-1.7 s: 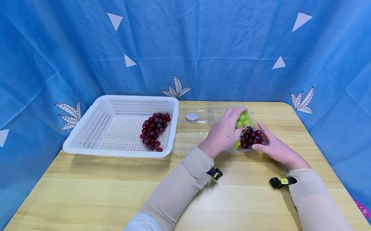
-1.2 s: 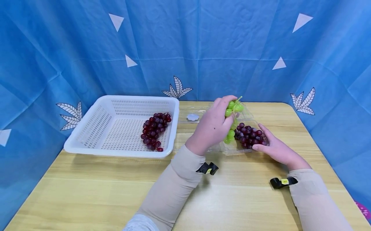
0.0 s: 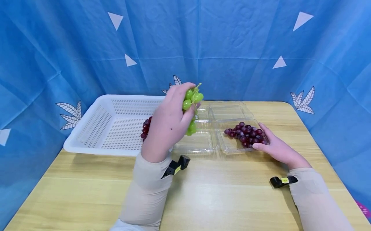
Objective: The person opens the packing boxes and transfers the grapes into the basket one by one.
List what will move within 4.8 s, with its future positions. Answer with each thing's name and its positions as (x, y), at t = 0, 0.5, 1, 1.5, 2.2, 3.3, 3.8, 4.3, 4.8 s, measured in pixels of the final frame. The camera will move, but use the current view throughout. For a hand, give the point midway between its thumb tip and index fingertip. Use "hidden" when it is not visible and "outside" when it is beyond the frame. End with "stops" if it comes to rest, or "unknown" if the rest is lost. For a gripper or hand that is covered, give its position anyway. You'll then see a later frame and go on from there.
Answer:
green grape bunch: (192, 110) (140, 108) (136, 96) (134, 118) (137, 127) (131, 125) stops
dark red grape bunch: (247, 135) (247, 135) (247, 135) (247, 135) (247, 135) (247, 135) (247, 135) (247, 135) (258, 136)
left hand: (193, 93) (138, 89) (136, 82) (137, 113) (140, 116) (238, 111) (260, 126) (258, 130) (256, 130)

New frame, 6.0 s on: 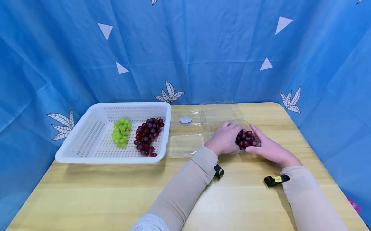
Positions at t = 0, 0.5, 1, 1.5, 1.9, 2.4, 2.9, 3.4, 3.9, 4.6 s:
dark red grape bunch: (246, 139) (246, 139) (244, 135) (245, 137) (246, 137) (248, 138) (241, 128) (236, 113) (219, 103) (190, 96)
left hand: (241, 140) (240, 141) (240, 131) (244, 137) (243, 138) (247, 140) (245, 124) (234, 106) (215, 94) (186, 86)

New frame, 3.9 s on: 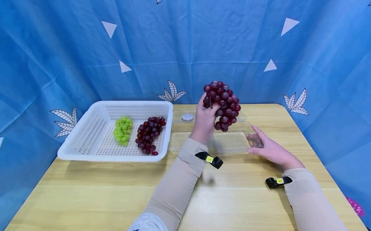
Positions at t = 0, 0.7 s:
dark red grape bunch: (223, 105) (194, 97)
left hand: (218, 95) (190, 86)

